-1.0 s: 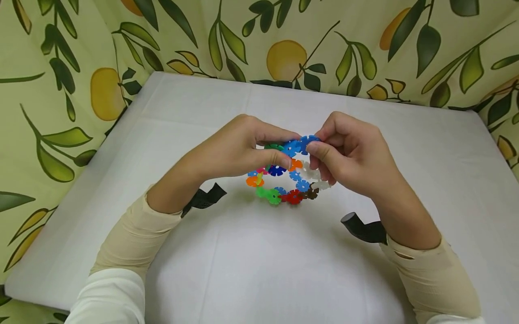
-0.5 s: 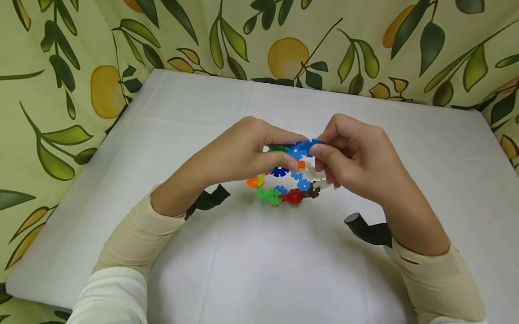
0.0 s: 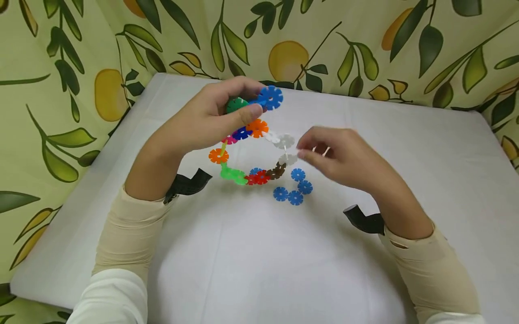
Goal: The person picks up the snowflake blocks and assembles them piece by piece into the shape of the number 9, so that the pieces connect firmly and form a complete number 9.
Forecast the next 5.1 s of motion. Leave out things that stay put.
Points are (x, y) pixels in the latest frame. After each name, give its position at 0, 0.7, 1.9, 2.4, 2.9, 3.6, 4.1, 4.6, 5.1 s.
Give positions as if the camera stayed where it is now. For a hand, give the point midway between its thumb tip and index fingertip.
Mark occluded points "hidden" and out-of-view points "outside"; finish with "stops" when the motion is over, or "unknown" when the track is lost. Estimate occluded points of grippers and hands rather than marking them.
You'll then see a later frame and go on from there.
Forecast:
multicolored snowflake block assembly: (251, 144) (250, 145) (258, 159) (259, 157) (259, 160) (263, 169) (258, 170) stops
blue snowflake block: (270, 97) (264, 101) (284, 125) (286, 127) (286, 131) (272, 136) (266, 138) (265, 139) (264, 145)
blue snowflake block: (281, 193) (282, 191) (308, 127) (304, 125) (302, 129) (288, 134) (286, 138) (284, 138) (284, 142)
blue snowflake block: (295, 197) (295, 197) (295, 197) (295, 197) (295, 197) (295, 197) (295, 197) (298, 194) (302, 165)
left hand: (268, 105) (267, 104) (282, 121) (284, 126) (287, 131) (300, 135) (292, 142) (290, 144) (290, 147)
right hand: (302, 157) (280, 200) (314, 129) (314, 126) (310, 129) (304, 137) (304, 175) (302, 198) (304, 173)

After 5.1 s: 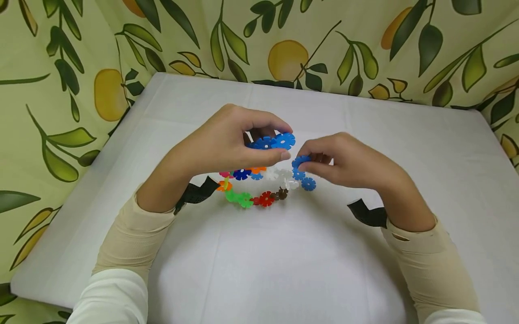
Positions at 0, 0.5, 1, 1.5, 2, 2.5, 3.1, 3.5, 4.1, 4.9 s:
multicolored snowflake block assembly: (256, 172) (258, 174) (259, 170) (256, 170) (243, 171) (240, 174) (240, 166) (242, 156) (253, 152) (261, 160)
blue snowflake block: (284, 141) (288, 145) (289, 139) (284, 138) (259, 145) (256, 150) hidden hidden hidden hidden
blue snowflake block: (302, 164) (311, 143) (308, 138) (300, 139) (275, 148) (270, 153) (269, 135) (268, 127) (281, 132) (287, 138)
blue snowflake block: (257, 175) (257, 175) (257, 175) (257, 175) (257, 175) (271, 190) (288, 196) (285, 173) (308, 134) (304, 143)
left hand: (290, 146) (294, 152) (297, 147) (295, 146) (267, 152) (266, 159) (270, 141) (269, 132) (282, 142) (290, 143)
right hand: (304, 172) (311, 152) (315, 136) (308, 136) (279, 154) (276, 198) (292, 203) (287, 172) (318, 129) (316, 139)

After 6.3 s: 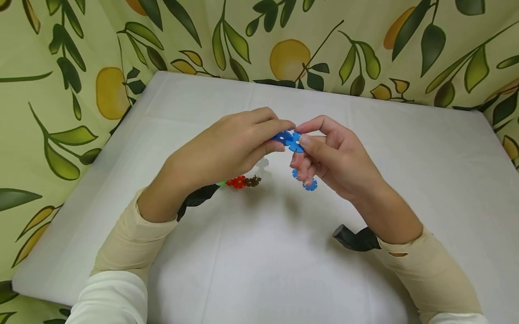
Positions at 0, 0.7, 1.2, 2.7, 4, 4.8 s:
multicolored snowflake block assembly: (258, 162) (250, 150) (252, 159) (263, 165) (255, 162) (252, 156)
blue snowflake block: (283, 139) (266, 115) (265, 132) hidden hidden hidden
blue snowflake block: (296, 141) (282, 112) (284, 130) (290, 143) (277, 134) (271, 127)
blue snowflake block: (311, 184) (309, 183) (306, 187) (307, 142) (295, 134) (288, 127)
left hand: (291, 140) (281, 115) (287, 135) (296, 152) (287, 137) (279, 132)
right hand: (303, 136) (310, 190) (310, 190) (311, 151) (298, 163) (305, 180)

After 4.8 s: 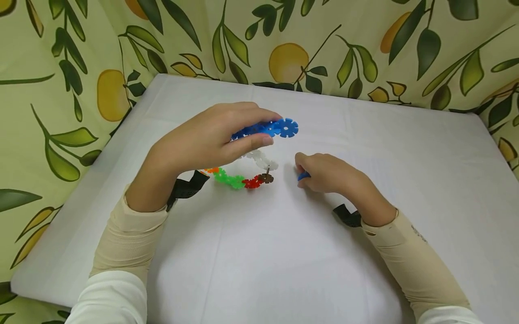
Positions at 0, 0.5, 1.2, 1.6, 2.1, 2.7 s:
multicolored snowflake block assembly: (251, 157) (250, 154) (265, 163) (270, 165) (286, 168) (301, 166)
blue snowflake block: (270, 129) (269, 125) (287, 146) (290, 153) (299, 161) (304, 164)
blue snowflake block: (286, 128) (285, 123) (305, 143) (308, 150) (315, 157) (320, 160)
blue snowflake block: (303, 176) (292, 161) (326, 146) (327, 155) (329, 161) (335, 162)
left hand: (278, 133) (275, 125) (295, 152) (299, 159) (307, 165) (313, 165)
right hand: (304, 181) (291, 162) (328, 114) (320, 126) (315, 135) (326, 138)

